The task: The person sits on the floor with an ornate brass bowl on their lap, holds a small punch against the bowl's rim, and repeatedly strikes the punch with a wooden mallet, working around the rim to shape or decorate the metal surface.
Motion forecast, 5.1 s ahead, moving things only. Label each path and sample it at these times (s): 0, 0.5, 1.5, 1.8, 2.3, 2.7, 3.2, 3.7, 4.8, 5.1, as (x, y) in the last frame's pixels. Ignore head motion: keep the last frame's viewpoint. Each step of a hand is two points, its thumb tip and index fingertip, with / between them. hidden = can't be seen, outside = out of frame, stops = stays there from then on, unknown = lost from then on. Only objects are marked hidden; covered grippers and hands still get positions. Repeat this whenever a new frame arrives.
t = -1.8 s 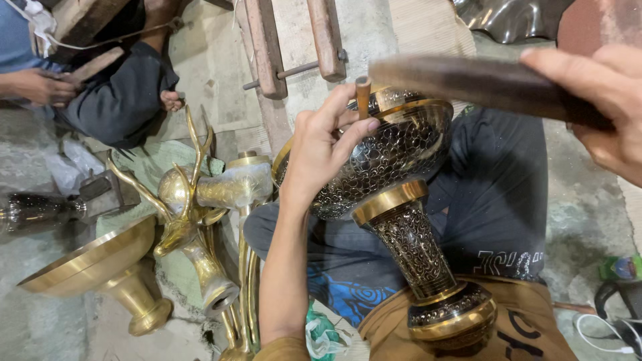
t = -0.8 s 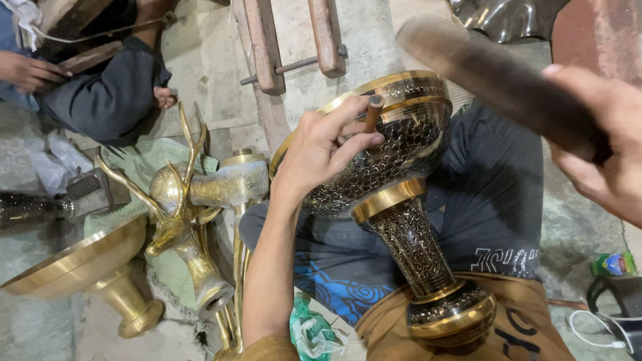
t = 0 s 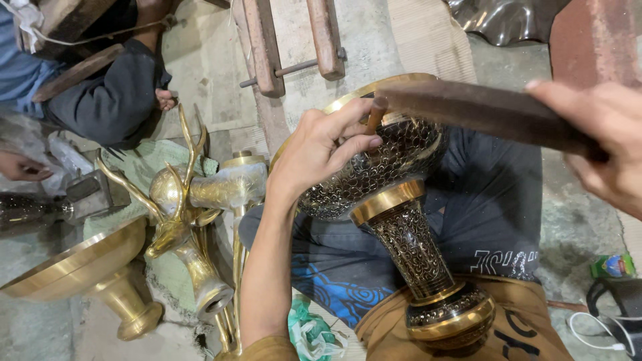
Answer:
dark wooden mallet stick: (492, 112) (520, 86) (489, 110) (467, 134) (475, 107) (480, 109) (516, 77) (483, 106) (471, 144) (470, 143)
small orange metal punch: (375, 118) (376, 116) (360, 105) (370, 104) (369, 107) (371, 107) (373, 105) (372, 103) (375, 135) (387, 141)
left hand: (371, 138)/(376, 100) (375, 137)/(378, 99) (371, 129)/(363, 88) (374, 130)/(374, 88) (371, 127)/(372, 91) (371, 128)/(375, 90) (372, 130)/(379, 89) (373, 126)/(378, 87) (381, 156)/(385, 122) (386, 161)/(390, 126)
right hand: (563, 135)/(545, 81) (557, 136)/(551, 74) (551, 153)/(528, 95) (525, 173)/(509, 119) (538, 144)/(529, 81) (543, 142)/(530, 83) (544, 137)/(533, 78) (546, 151)/(522, 91) (514, 188)/(511, 134) (526, 191)/(511, 135)

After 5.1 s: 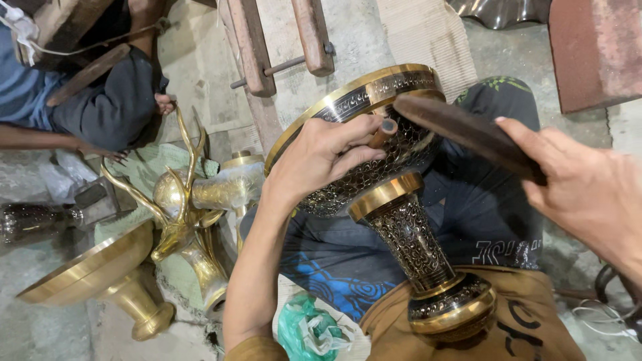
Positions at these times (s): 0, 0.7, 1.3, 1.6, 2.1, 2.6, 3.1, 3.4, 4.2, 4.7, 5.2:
dark wooden mallet stick: (469, 132) (479, 136) (483, 138) (531, 128) (488, 140) (534, 127) (619, 98) (527, 111) (461, 112) (438, 116) (442, 128)
small orange metal punch: (381, 135) (382, 138) (386, 137) (388, 136) (387, 135) (389, 129) (380, 123) (387, 128) (336, 149) (337, 149) (341, 148)
left hand: (382, 155)/(384, 120) (382, 156)/(383, 127) (384, 154)/(389, 127) (385, 155)/(389, 127) (384, 156)/(388, 127) (385, 154)/(391, 122) (382, 148)/(388, 112) (381, 148)/(388, 116) (363, 147)/(348, 139) (365, 150)/(346, 159) (365, 151)/(349, 154)
right hand: (528, 179)/(510, 122) (546, 171)/(540, 117) (539, 163)/(538, 116) (543, 167)/(548, 114) (545, 171)/(540, 122) (539, 167)/(546, 110) (556, 161)/(554, 105) (539, 161)/(536, 110) (546, 137)/(508, 85) (549, 105)/(486, 79) (540, 121)/(487, 81)

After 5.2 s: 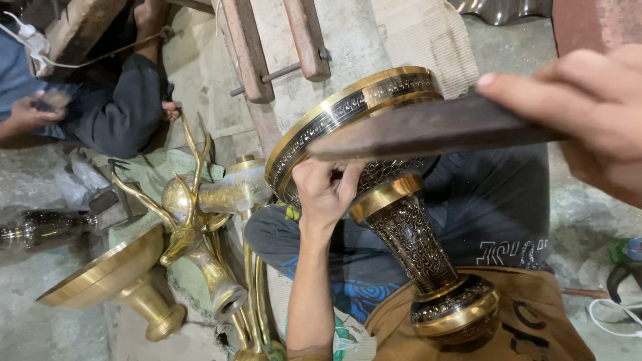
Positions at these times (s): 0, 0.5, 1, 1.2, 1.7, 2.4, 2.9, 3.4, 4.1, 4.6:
dark wooden mallet stick: (441, 128) (448, 126) (457, 112) (456, 118) (445, 113) (444, 117) (464, 136) (507, 116) (471, 114) (501, 99)
small orange metal punch: (341, 150) (346, 149) (350, 148) (350, 146) (349, 143) (349, 143) (375, 116) (377, 122) (371, 120) (376, 114)
left hand: (366, 153)/(349, 157) (368, 152)/(356, 151) (367, 152)/(357, 146) (368, 152)/(357, 152) (365, 149)/(357, 144) (361, 146)/(347, 129) (378, 142)/(386, 91) (376, 146)/(388, 101) (377, 145)/(380, 101) (378, 141)/(377, 96)
right hand: (541, 119)/(484, 81) (550, 114)/(493, 82) (554, 124)/(508, 74) (552, 121)/(508, 79) (550, 126)/(490, 86) (537, 119)/(492, 71) (510, 178)/(501, 115) (525, 153)/(541, 97) (533, 148)/(527, 95) (538, 145)/(516, 87)

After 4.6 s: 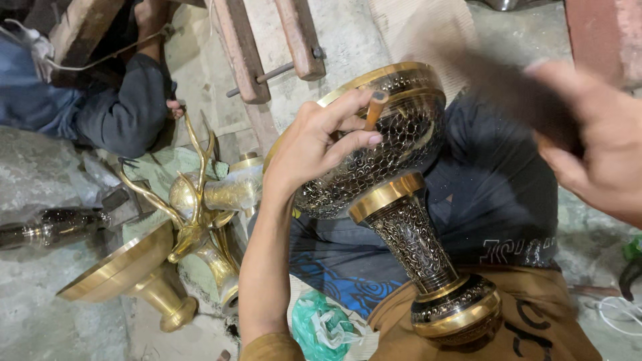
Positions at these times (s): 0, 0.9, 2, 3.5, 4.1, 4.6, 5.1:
dark wooden mallet stick: (507, 92) (506, 84) (484, 106) (473, 146) (530, 103) (491, 111) (489, 112)
small orange metal punch: (374, 111) (378, 105) (380, 109) (393, 117) (396, 116) stops
left hand: (377, 139)/(375, 93) (378, 133)/(380, 84) (378, 133)/(384, 86) (398, 142)/(400, 102) (399, 139)/(398, 101) (400, 137)/(402, 92) (399, 136)/(402, 94)
right hand: (546, 139)/(522, 80) (542, 123)/(541, 55) (553, 143)/(545, 101) (520, 186)/(508, 131) (545, 147)/(555, 89) (539, 145)/(547, 88) (543, 147)/(547, 88)

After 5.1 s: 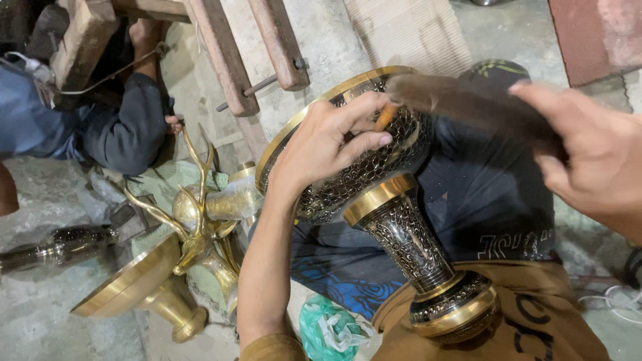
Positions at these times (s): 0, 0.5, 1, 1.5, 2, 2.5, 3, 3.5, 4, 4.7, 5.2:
dark wooden mallet stick: (476, 107) (528, 80) (537, 61) (440, 50) (416, 48) (517, 88) (470, 106) (439, 86) (454, 59) (422, 82) (433, 44)
small orange metal punch: (386, 116) (390, 113) (303, 144) (267, 184) (268, 185) (274, 180) (336, 142) (345, 142) (342, 138) (345, 136) (345, 129)
left hand: (388, 138)/(388, 96) (390, 139)/(394, 96) (320, 148)/(295, 118) (277, 188)/(267, 177) (280, 181)/(272, 175) (298, 178)/(280, 171) (349, 155)/(333, 122) (353, 155)/(338, 129) (356, 153)/(334, 125) (354, 147)/(336, 122) (353, 147)/(334, 113)
right hand: (534, 139)/(532, 80) (533, 141)/(531, 87) (518, 134)/(544, 82) (405, 70)/(412, 28) (399, 89)/(407, 38) (477, 133)/(496, 115) (513, 126)/(520, 101) (519, 86)/(505, 46) (519, 91)/(508, 40) (513, 72)/(481, 26) (514, 68)/(485, 17)

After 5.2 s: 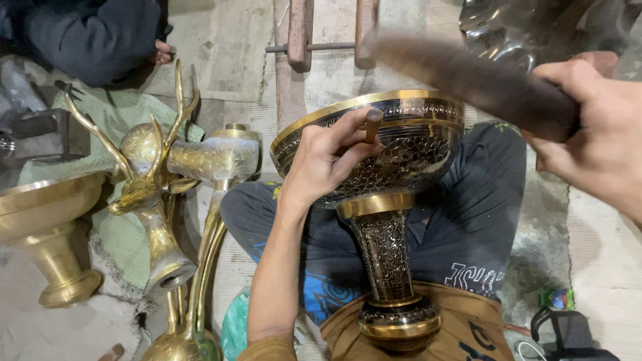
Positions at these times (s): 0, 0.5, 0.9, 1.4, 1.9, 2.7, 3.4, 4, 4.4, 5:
dark wooden mallet stick: (476, 85) (460, 102) (465, 94) (505, 48) (505, 35) (469, 39) (449, 72) (512, 22) (441, 70) (418, 66)
small orange metal punch: (372, 126) (380, 126) (373, 112) (389, 111) (382, 111) (382, 108) (382, 108) (363, 108) (357, 113) (355, 111)
left hand: (372, 146)/(370, 108) (379, 146)/(379, 106) (384, 135)/(376, 90) (395, 137)/(385, 98) (393, 133)/(384, 93) (392, 132)/(387, 93) (389, 133)/(380, 96) (378, 129)/(363, 89) (377, 128)/(359, 96) (369, 127)/(355, 91)
right hand: (529, 130)/(528, 81) (532, 120)/(532, 81) (542, 116)/(533, 85) (531, 93)/(539, 57) (522, 97)/(523, 57) (523, 94)/(514, 41) (527, 90)/(516, 49) (505, 81)/(502, 35) (535, 82)/(510, 46) (493, 71)/(476, 27)

